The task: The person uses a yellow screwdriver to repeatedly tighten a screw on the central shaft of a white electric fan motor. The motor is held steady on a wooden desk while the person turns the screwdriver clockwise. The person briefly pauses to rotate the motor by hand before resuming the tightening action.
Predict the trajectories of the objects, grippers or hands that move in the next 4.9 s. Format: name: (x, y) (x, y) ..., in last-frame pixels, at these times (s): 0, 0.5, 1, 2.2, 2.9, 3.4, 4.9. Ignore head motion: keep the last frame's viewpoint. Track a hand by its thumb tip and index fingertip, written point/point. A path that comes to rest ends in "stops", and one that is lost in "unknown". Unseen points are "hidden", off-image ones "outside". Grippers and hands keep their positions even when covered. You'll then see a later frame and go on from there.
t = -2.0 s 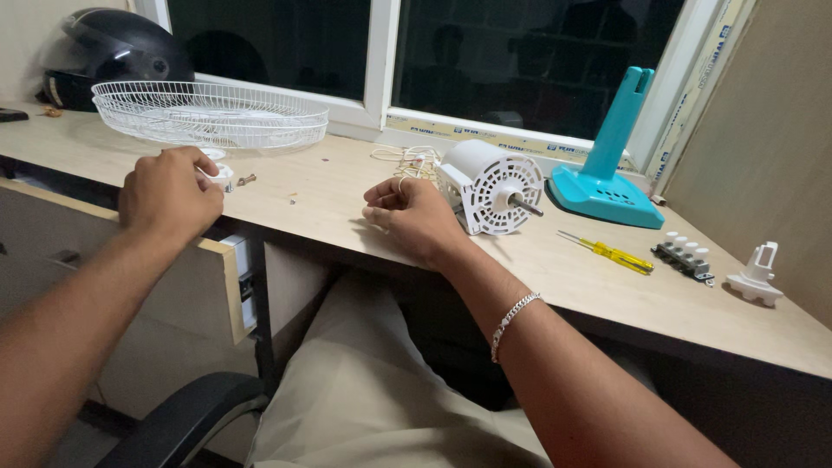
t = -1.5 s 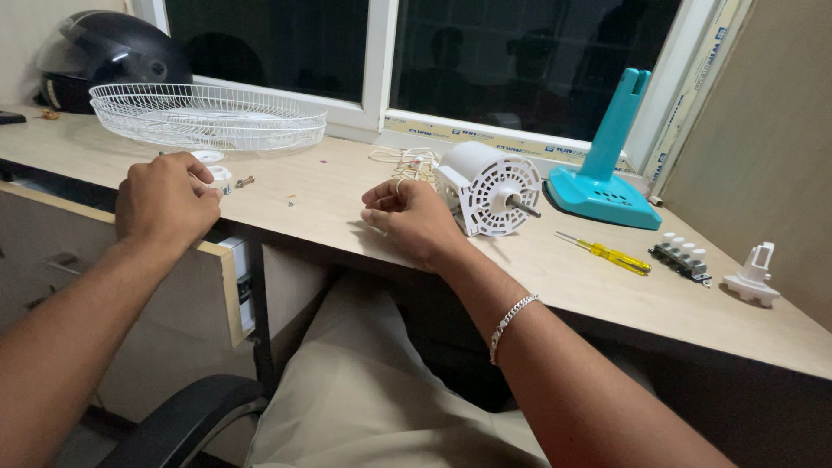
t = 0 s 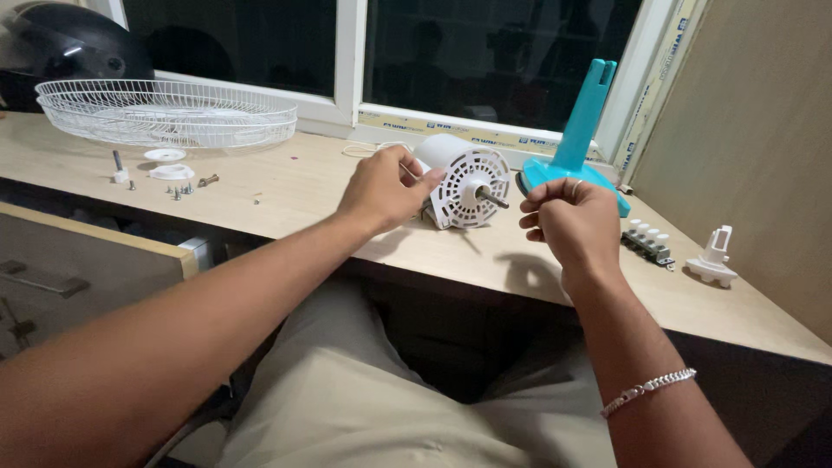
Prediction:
left hand: (441, 175)/(416, 181) (451, 195)/(428, 198) (446, 194)/(432, 208) (448, 191)/(442, 212) (452, 190)/(447, 214) (452, 193)/(445, 214) (445, 195)/(433, 215)
right hand: (549, 212)/(531, 201) (534, 200)/(524, 211) (530, 204)/(520, 213) (477, 174)/(486, 176) (478, 172)/(487, 173) (484, 170)/(488, 168) (505, 158)/(503, 173)

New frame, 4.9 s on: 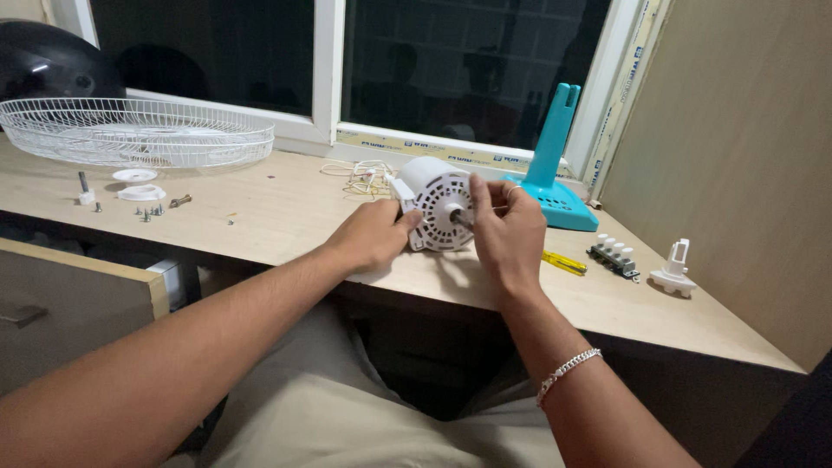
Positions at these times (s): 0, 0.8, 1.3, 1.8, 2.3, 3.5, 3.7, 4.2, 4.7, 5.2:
white electric fan motor: (435, 202) (438, 201) (440, 203) (439, 201) (438, 202) (436, 203) (436, 201) (438, 203) (473, 198) (526, 195)
yellow screwdriver: (556, 260) (523, 235) (490, 194) (475, 203) (473, 200) (483, 198) (484, 195) (501, 203) (552, 177) (588, 173)
left hand: (418, 215)/(407, 234) (430, 215)/(419, 164) (441, 231)/(419, 165) (438, 231)/(415, 162) (438, 233)/(404, 165) (436, 233)/(409, 167) (437, 232)/(411, 165) (434, 231)/(412, 164) (473, 232)/(453, 161) (527, 226)/(513, 162)
right hand: (474, 181)/(473, 194) (526, 242)/(530, 248) (496, 183)/(500, 200) (481, 192)/(486, 211) (481, 196)/(489, 204) (480, 202)/(480, 188) (481, 200)/(474, 183) (468, 195)/(477, 195) (516, 190)/(529, 186) (577, 179)/(589, 192)

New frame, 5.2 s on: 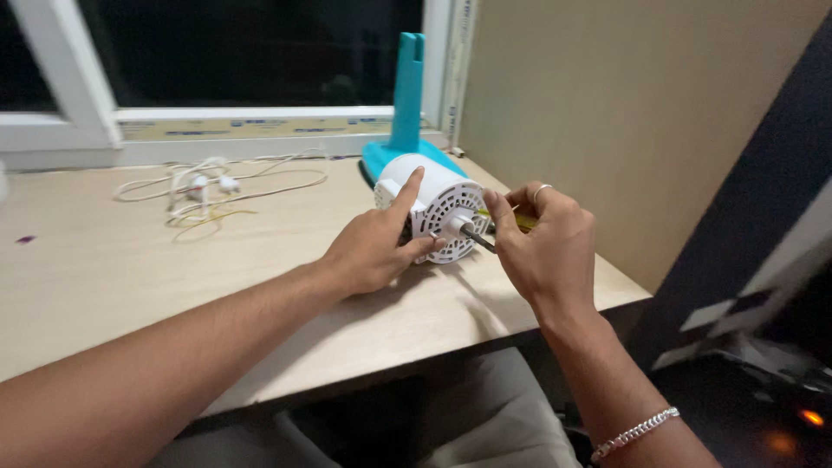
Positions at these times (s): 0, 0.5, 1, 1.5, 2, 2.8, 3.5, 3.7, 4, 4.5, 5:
white electric fan motor: (433, 207) (430, 200) (444, 202) (457, 213) (471, 223) (478, 229) stops
yellow screwdriver: (515, 220) (513, 215) (527, 219) (528, 241) (544, 252) (546, 266) (539, 256) (535, 254) (530, 257) (543, 280) (532, 266)
left hand: (438, 244)/(414, 166) (442, 239)/(410, 164) (447, 248)/(425, 171) (473, 262)/(414, 185) (475, 265)/(435, 190) (482, 274)/(448, 189) (487, 272)/(463, 190) (482, 276)/(457, 200) (474, 276)/(450, 199) stops
right hand: (490, 194)/(502, 205) (498, 187)/(508, 200) (504, 206)/(510, 213) (511, 218)/(520, 235) (527, 224)/(542, 247) (523, 246)/(536, 263) (515, 244)/(526, 245) (514, 251)/(525, 248) (509, 257)/(520, 245) (525, 262)/(530, 275) (512, 260)/(521, 248)

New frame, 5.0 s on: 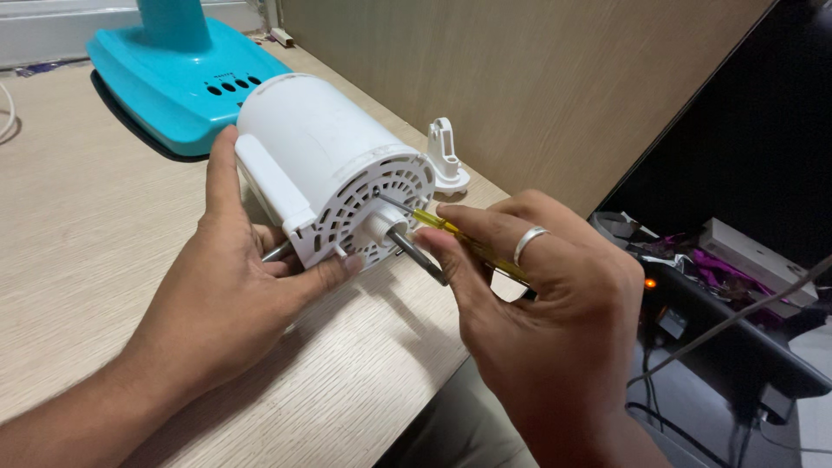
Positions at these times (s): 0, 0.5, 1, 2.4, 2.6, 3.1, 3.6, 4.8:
white electric fan motor: (334, 170) (334, 173) (299, 173) (186, 184) (185, 192) (152, 183) (118, 191) outside
yellow screwdriver: (468, 242) (479, 239) (443, 240) (308, 212) (307, 216) (238, 200) (239, 194) (125, 164)
left hand: (342, 256)/(236, 114) (342, 262)/(229, 120) (327, 247)/(198, 91) (214, 271)/(96, 160) (202, 266)/(106, 203) (171, 250)/(64, 211) (150, 257)/(26, 210) outside
right hand: (427, 236)/(438, 211) (434, 229)/(459, 206) (401, 208)/(408, 216) (254, 205)/(270, 202) (255, 211)/(278, 214) (238, 201)/(261, 223) (177, 170)/(240, 196) (9, 129)/(87, 149)

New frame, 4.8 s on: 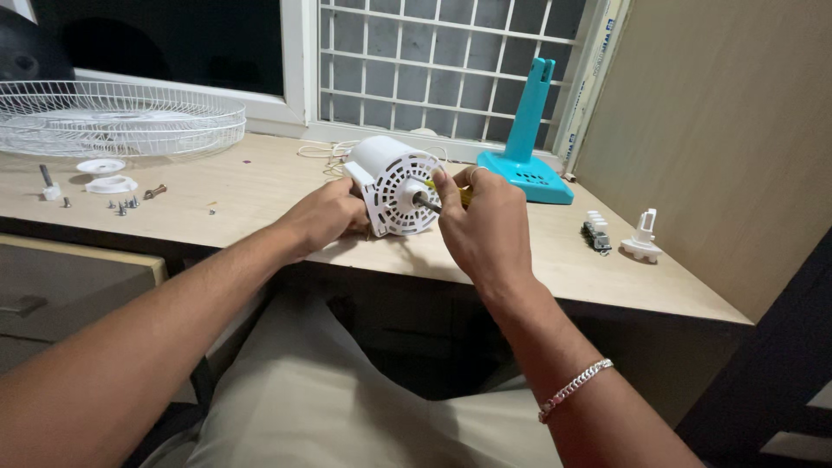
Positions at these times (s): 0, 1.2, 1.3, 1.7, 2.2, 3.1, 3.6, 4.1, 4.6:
white electric fan motor: (394, 186) (377, 176) (378, 176) (377, 174) (372, 175) stops
yellow screwdriver: (459, 195) (447, 186) (446, 185) (441, 176) (439, 176) (434, 176) (423, 181) (423, 180) (425, 168)
left hand: (363, 215)/(368, 205) (363, 208)/(358, 208) (361, 210)/(357, 210) (357, 200)/(361, 204) (346, 211)/(344, 205) (366, 183)/(357, 119) (370, 191)/(351, 123) stops
right hand: (436, 174)/(449, 187) (420, 163)/(445, 182) (421, 167)/(443, 181) (421, 168)/(442, 173) (413, 171)/(428, 164) (414, 176)/(424, 166) (429, 161)/(449, 177) (417, 173)/(427, 184) (420, 170)/(420, 160)

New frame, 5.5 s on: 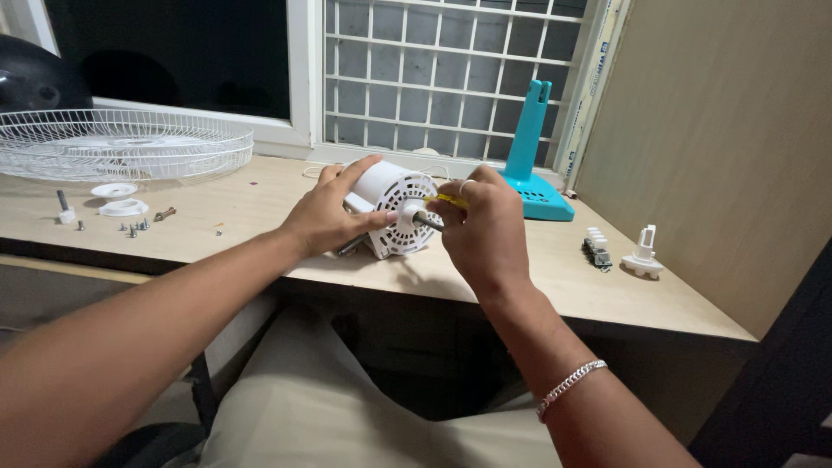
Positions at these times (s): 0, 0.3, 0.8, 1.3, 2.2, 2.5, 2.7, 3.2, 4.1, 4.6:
yellow screwdriver: (447, 199) (466, 207) (478, 207) (475, 211) (474, 215) (473, 216) (472, 216) (467, 214) (463, 215) (454, 210)
left hand: (393, 221)/(373, 163) (366, 195)/(343, 185) (373, 246)/(356, 239) (362, 243)/(351, 239) (359, 234)/(352, 243) (358, 235)/(351, 242) (359, 235)/(351, 245) (358, 233)/(353, 239) (360, 237)/(357, 244) (366, 238)/(359, 247)
right hand: (430, 203)/(437, 187) (436, 204)/(455, 199) (443, 196)/(461, 202) (448, 196)/(457, 205) (448, 198)/(457, 207) (447, 200)/(456, 208) (446, 199)/(455, 207) (442, 205)/(452, 208) (434, 205)/(450, 211) (443, 218)/(441, 195)

